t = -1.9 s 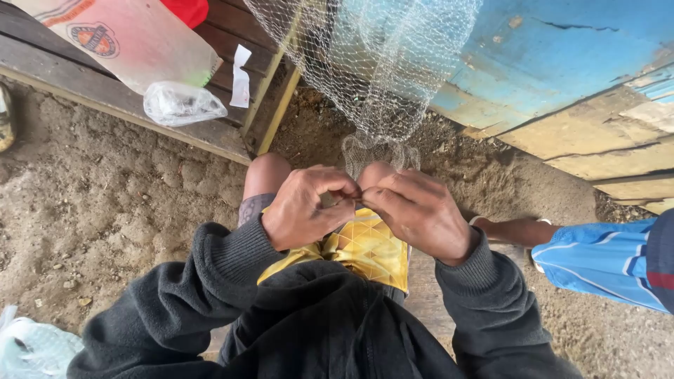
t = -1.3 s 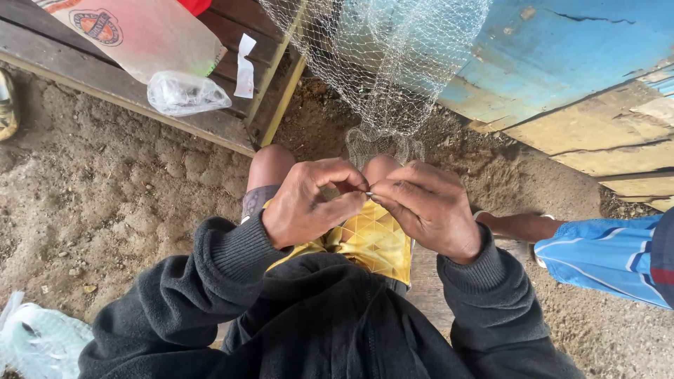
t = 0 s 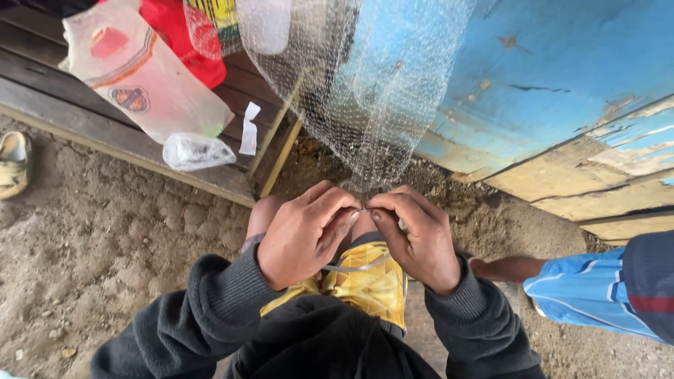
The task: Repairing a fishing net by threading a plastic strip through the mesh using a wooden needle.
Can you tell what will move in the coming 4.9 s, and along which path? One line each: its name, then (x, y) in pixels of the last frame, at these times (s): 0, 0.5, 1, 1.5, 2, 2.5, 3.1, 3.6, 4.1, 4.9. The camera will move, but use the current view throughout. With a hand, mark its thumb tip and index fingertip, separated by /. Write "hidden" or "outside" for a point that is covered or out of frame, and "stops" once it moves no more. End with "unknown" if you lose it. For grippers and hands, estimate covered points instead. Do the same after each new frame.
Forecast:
coil of clear fishing line: (356, 253) (384, 203) (404, 202) (408, 223) (383, 206) (348, 213) (347, 196) (350, 198) (353, 193) (331, 198)
left hand: (355, 214)/(355, 211) (358, 209)/(365, 202) (359, 212)/(366, 204) (354, 215)/(356, 217) (353, 219)/(353, 223) (351, 213)/(354, 208) (351, 205)/(353, 204) (357, 218)/(355, 208) (352, 215)/(349, 207) (338, 216)/(338, 216)
right hand: (373, 207)/(369, 205) (396, 214)/(378, 202) (385, 203)/(383, 209) (373, 218)/(377, 214) (370, 213)/(364, 207) (359, 221)/(356, 220) (356, 219)/(351, 219) (365, 215)/(363, 214) (359, 215)/(358, 216) (351, 214)/(348, 228)

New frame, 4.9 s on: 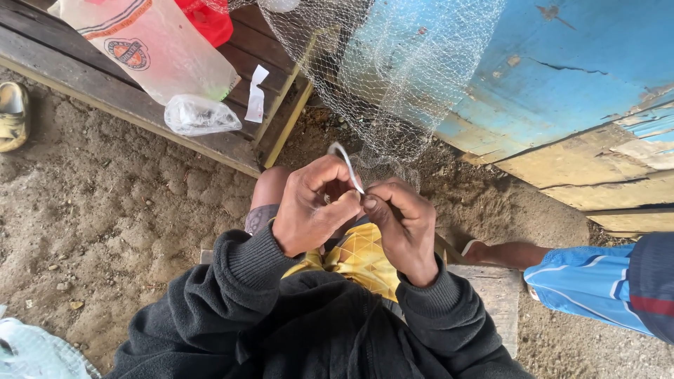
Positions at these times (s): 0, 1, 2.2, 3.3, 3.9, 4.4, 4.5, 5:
coil of clear fishing line: (348, 173) (337, 181) (343, 241) (336, 185) (340, 196) (336, 189) (335, 190) (327, 197)
left hand: (354, 193)/(353, 193) (346, 192)/(352, 192) (350, 211)/(355, 213) (344, 199)/(345, 195) (343, 199)/(344, 200) (342, 205)/(341, 198) (340, 206)/(339, 198) (336, 202)/(333, 201)
right hand: (367, 192)/(363, 206) (367, 200)/(361, 217) (364, 200)/(359, 214) (352, 199)/(351, 179) (355, 200)/(347, 186) (343, 207)/(343, 183) (341, 206)/(341, 185) (343, 200)/(344, 191)

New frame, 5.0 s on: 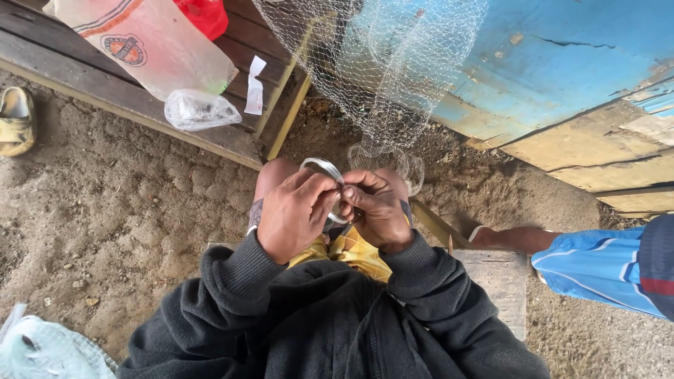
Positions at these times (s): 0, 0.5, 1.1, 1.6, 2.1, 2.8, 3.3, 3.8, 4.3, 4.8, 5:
coil of clear fishing line: (326, 187) (335, 197) (358, 189) (367, 169) (372, 175) (371, 175) (381, 165) (387, 138) (388, 153) (394, 153) (394, 151)
left hand: (336, 191)/(332, 190) (337, 189)/(331, 190) (213, 154)/(205, 166) (237, 175)/(233, 181) outside/(364, 368) (320, 378)/(350, 378) (387, 328)/(383, 313) (342, 259)/(351, 257) (326, 209)/(317, 172) (370, 223)/(361, 167) (357, 204)/(363, 167)
right hand: (344, 190)/(344, 181) (351, 185)/(348, 184) (381, 169)/(372, 173) (388, 159)/(383, 158) (397, 169)/(392, 168) (398, 171)/(396, 167) (409, 161)/(408, 157) (416, 152)/(410, 151) (423, 153)/(415, 151) (430, 144)/(420, 140) (430, 142)/(421, 138)

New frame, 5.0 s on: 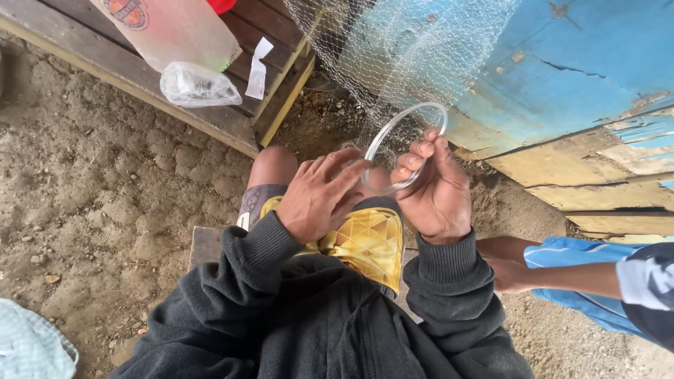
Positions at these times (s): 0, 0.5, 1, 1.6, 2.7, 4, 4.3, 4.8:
coil of clear fishing line: (404, 147) (409, 144) (405, 144) (386, 144) (373, 165) (397, 113) (369, 117) (394, 114)
left hand: (360, 197)/(372, 160) (343, 183)/(348, 178) (342, 191)/(343, 169) (377, 172)/(376, 154) (384, 145)/(382, 155) (367, 74)/(365, 93) (384, 68)/(382, 91) (372, 56)/(373, 83)
right hand: (441, 142)/(432, 137) (442, 139)/(434, 135) (436, 140)/(427, 139) (395, 142)/(389, 146) (400, 163)/(391, 132) (466, 111)/(466, 96) (429, 135)/(398, 83) (344, 182)/(331, 155)

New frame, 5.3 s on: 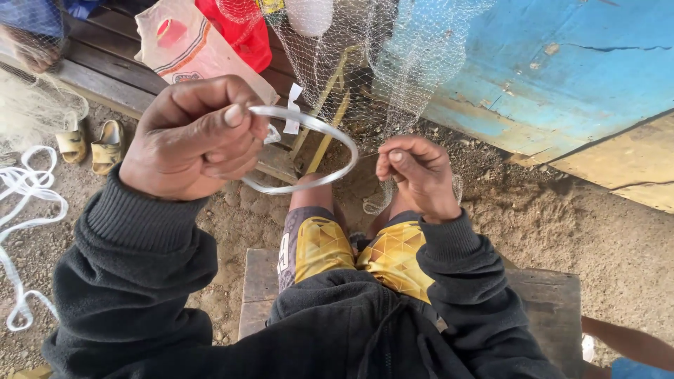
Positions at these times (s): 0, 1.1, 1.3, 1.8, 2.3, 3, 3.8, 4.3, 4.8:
coil of clear fishing line: (297, 149) (379, 180) (383, 186) (385, 193) (381, 190) (393, 193) (410, 187) (416, 193) (419, 200)
left hand: (243, 115)/(263, 132) (364, 158)/(374, 168) (378, 163)/(386, 178) (382, 169)/(383, 187) (369, 165)/(370, 180) (352, 193)/(361, 185) (348, 195)/(354, 190) (338, 194)/(348, 189) (316, 176)/(327, 178)
right hand: (393, 159)/(386, 150) (433, 181)/(432, 182) (459, 188)/(475, 161) (406, 184)/(411, 145) (418, 176)/(409, 178) (441, 181)/(432, 183) (463, 167)/(454, 170) (464, 178)/(453, 179) (456, 192)/(446, 188)

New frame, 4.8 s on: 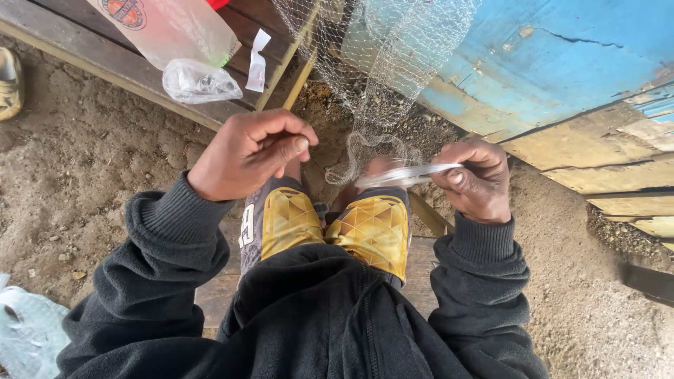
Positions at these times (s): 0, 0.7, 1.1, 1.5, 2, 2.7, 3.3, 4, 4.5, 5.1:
coil of clear fishing line: (408, 175) (404, 179) (399, 176) (393, 172) (399, 155) (395, 133) (412, 144) (414, 141) (417, 147) (400, 134)
left hand: (301, 142)/(313, 145) (279, 118)/(286, 110) (281, 124)/(286, 120) (376, 209)/(379, 116) (370, 154)/(371, 160) (362, 162)/(360, 152) (371, 178)/(367, 173) (356, 174)/(360, 141) (405, 164)/(392, 97) (320, 101)/(308, 53)
right hand: (447, 169)/(437, 164) (416, 174)/(426, 170) (416, 171)/(427, 170) (413, 160)/(419, 155) (437, 131)/(442, 127) (447, 113)/(441, 115) (468, 96)/(470, 99) (473, 88)/(454, 90) (441, 90)/(435, 81) (484, 108)/(466, 93)

